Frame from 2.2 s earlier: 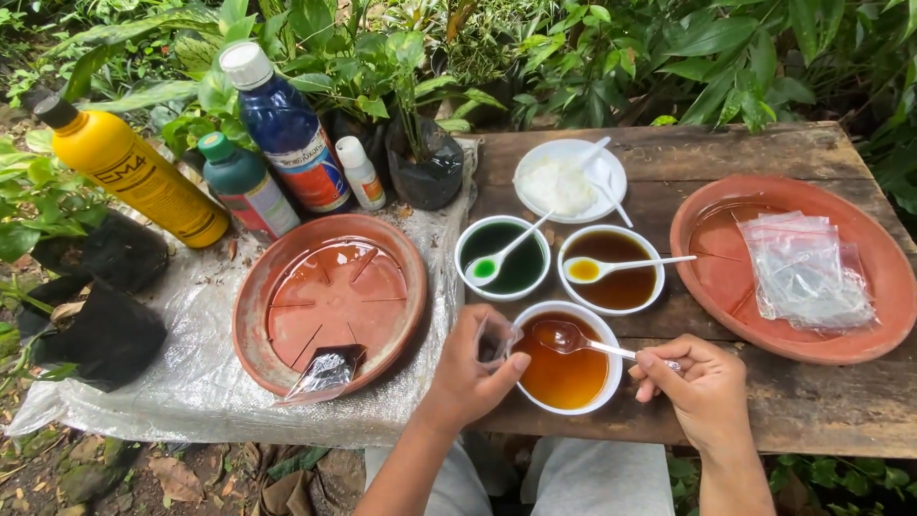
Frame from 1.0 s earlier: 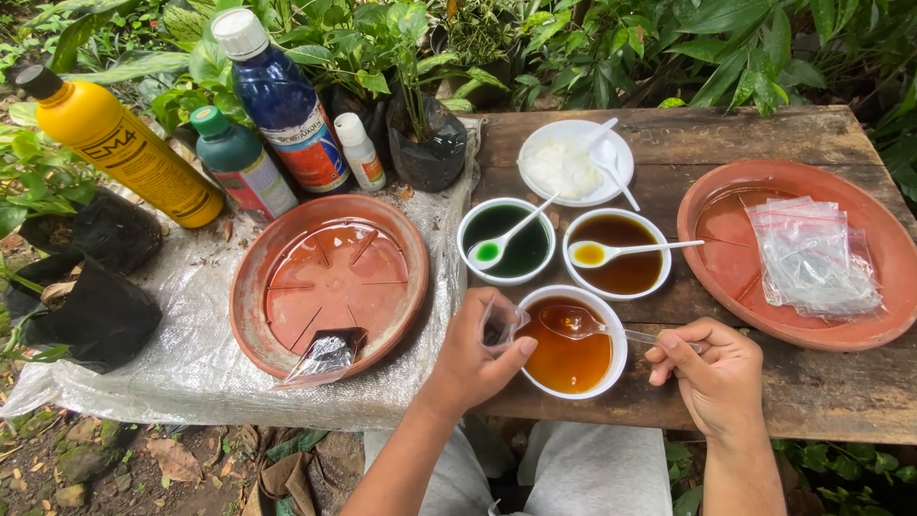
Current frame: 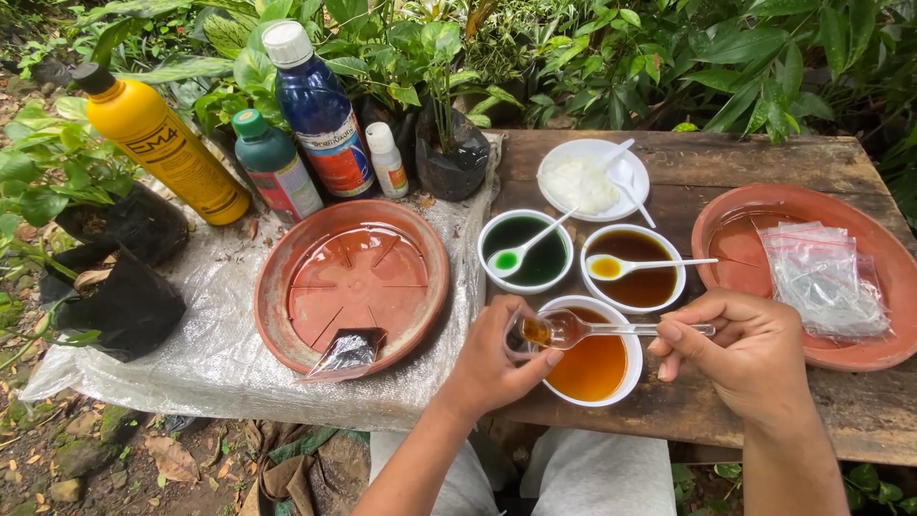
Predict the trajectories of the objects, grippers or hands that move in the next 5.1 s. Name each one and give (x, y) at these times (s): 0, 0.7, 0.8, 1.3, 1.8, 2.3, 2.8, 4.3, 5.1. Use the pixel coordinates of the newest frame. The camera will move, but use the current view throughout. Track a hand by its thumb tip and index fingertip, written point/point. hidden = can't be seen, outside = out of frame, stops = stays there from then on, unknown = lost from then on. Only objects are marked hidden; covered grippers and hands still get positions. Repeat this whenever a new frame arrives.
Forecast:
clear plastic spoon: (613, 330) (611, 326) (609, 326) (596, 333) (639, 327) (628, 344) (629, 339) (633, 321) (613, 332)
right hand: (662, 328)/(664, 327) (641, 329)/(646, 324) (639, 332)/(641, 325) (617, 348)/(621, 336) (689, 334)/(690, 334) (660, 349)/(661, 350) (658, 347)/(661, 344) (706, 328)/(704, 331) (661, 337)/(663, 328)

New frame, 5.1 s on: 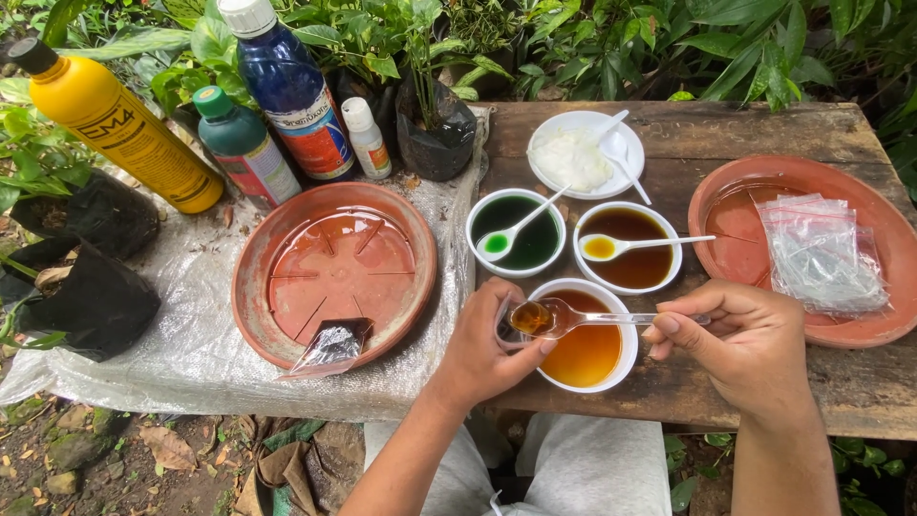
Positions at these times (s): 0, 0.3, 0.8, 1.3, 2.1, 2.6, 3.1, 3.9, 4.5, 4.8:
clear plastic spoon: (609, 318) (606, 316) (604, 314) (597, 313) (577, 309) (568, 323) (632, 309) (626, 322) stops
right hand: (659, 323)/(661, 314) (654, 318)/(654, 308) (640, 319)/(646, 308) (631, 314)/(638, 309) (590, 313)/(598, 316) (544, 342)/(544, 337) (698, 313)/(691, 305) (667, 324)/(664, 319) stops

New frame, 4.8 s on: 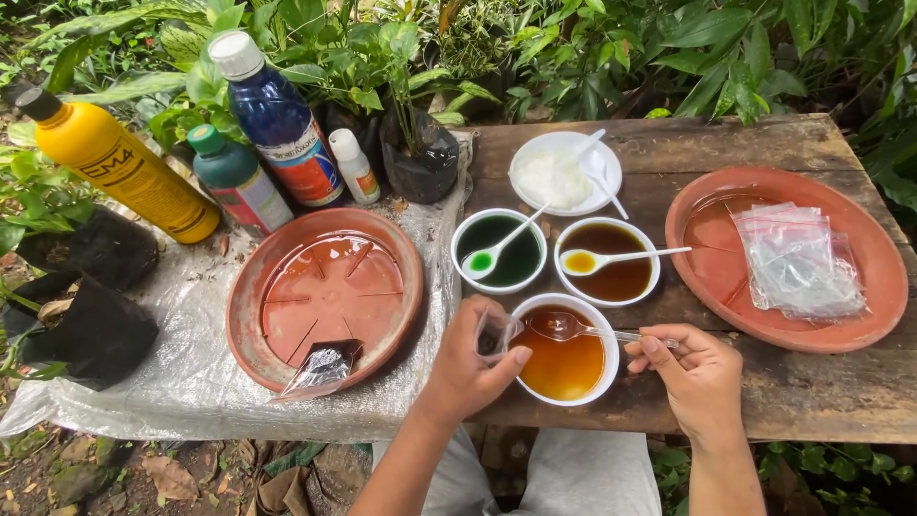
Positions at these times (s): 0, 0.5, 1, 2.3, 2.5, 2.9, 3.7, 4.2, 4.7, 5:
clear plastic spoon: (602, 333) (600, 334) (604, 335) (586, 337) (573, 335) (552, 333) (569, 310) (571, 317) (585, 318) (618, 319)
left hand: (526, 348)/(507, 326) (526, 349)/(505, 327) (525, 349)/(504, 326) (531, 358)/(506, 329) (531, 358)/(507, 327) (531, 356)/(506, 333) (537, 362)/(502, 325) (539, 363)/(507, 325) (530, 354)/(508, 334) (529, 353)/(507, 329)
right hand: (643, 339)/(640, 332) (642, 340)/(641, 334) (645, 341)/(642, 335) (634, 349)/(633, 329) (617, 347)/(614, 327) (563, 344)/(563, 330) (597, 282)/(601, 293) (607, 300)/(612, 303) (642, 303)/(629, 303) (687, 289)/(677, 310)

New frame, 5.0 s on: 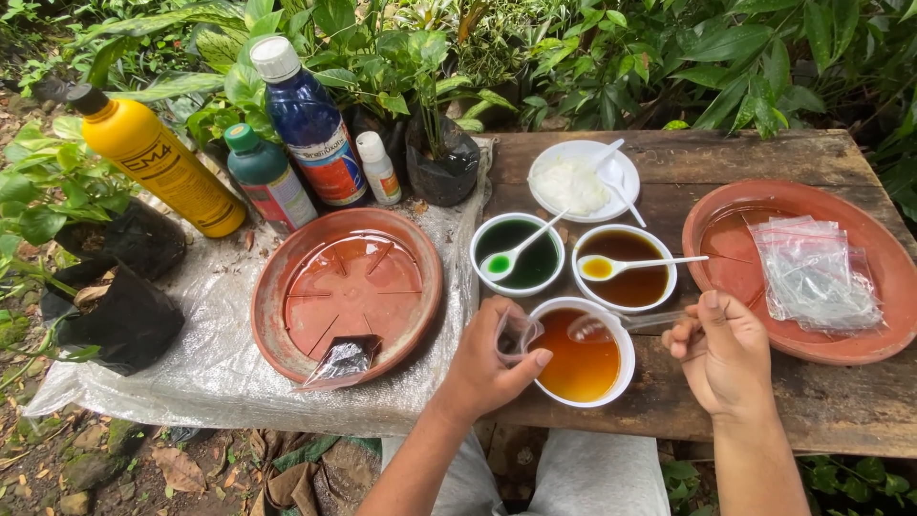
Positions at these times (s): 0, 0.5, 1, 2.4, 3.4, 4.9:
clear plastic spoon: (633, 322) (623, 346) (619, 342) (621, 343) (624, 342) (606, 318)
right hand: (703, 295)/(692, 315) (669, 322)/(658, 317) (667, 321)/(654, 309) (676, 327)/(661, 314) (669, 335)/(667, 317) (669, 301)/(667, 282)

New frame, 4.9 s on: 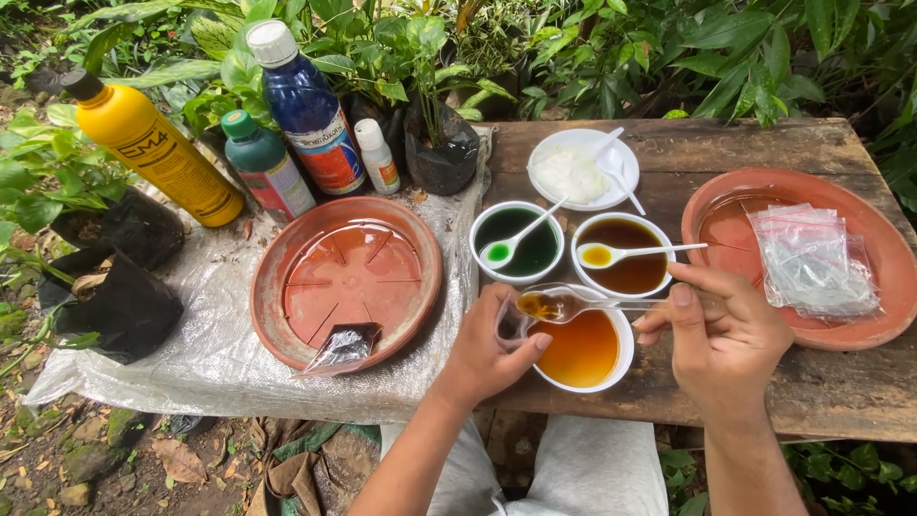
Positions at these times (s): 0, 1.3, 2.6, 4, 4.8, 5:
clear plastic spoon: (609, 304) (599, 312) (590, 319) (616, 331) stops
right hand: (672, 287)/(670, 267) (648, 305)/(642, 278) (626, 314)/(611, 287) (667, 317)/(657, 309) stops

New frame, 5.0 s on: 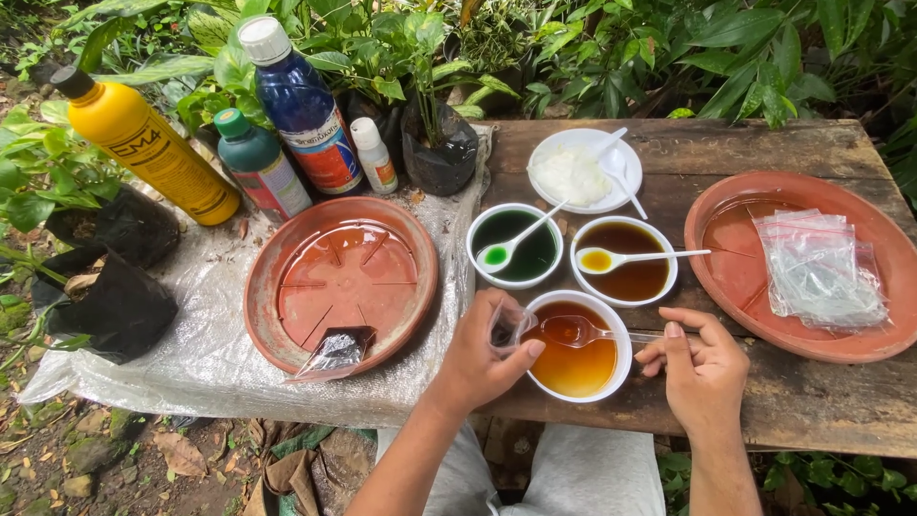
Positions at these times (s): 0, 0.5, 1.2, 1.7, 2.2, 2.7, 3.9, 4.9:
clear plastic spoon: (616, 335) (620, 336) (622, 338) (626, 336) (632, 321) (612, 315) (580, 324) (613, 317)
right hand: (669, 325)/(660, 314) (676, 324)/(667, 315) (682, 326)/(672, 317) (685, 324)/(675, 318) (708, 309)/(700, 301) (691, 290)/(685, 281) (622, 307)/(614, 294) (477, 371)/(496, 353)

